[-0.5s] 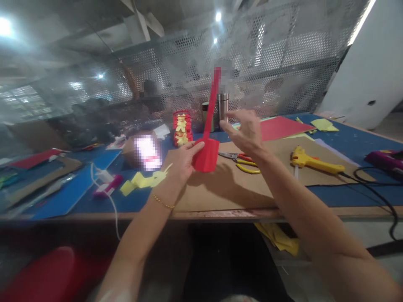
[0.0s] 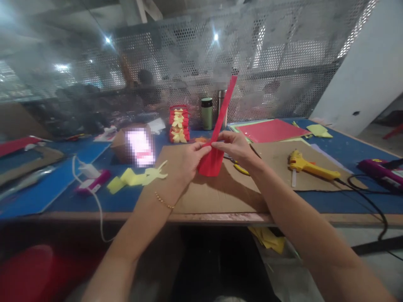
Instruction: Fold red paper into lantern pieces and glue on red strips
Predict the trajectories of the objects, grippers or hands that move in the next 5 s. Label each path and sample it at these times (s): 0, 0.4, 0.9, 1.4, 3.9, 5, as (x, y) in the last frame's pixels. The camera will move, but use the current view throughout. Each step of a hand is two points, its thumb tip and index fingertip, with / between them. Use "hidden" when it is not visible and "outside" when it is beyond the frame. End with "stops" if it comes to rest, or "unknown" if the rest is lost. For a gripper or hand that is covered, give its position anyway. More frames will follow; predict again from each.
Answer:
red paper lantern piece with strip: (212, 159) (214, 166) (213, 168) (210, 165) (205, 159) (207, 164)
left hand: (215, 147)/(210, 147) (212, 150)/(207, 155) (210, 153)/(213, 153) (208, 149)/(205, 153) (201, 146)/(199, 148) (202, 148)/(204, 153)
right hand: (212, 144)/(214, 146) (212, 145)/(213, 148) (204, 145)/(217, 150) (223, 133)/(226, 140) unknown

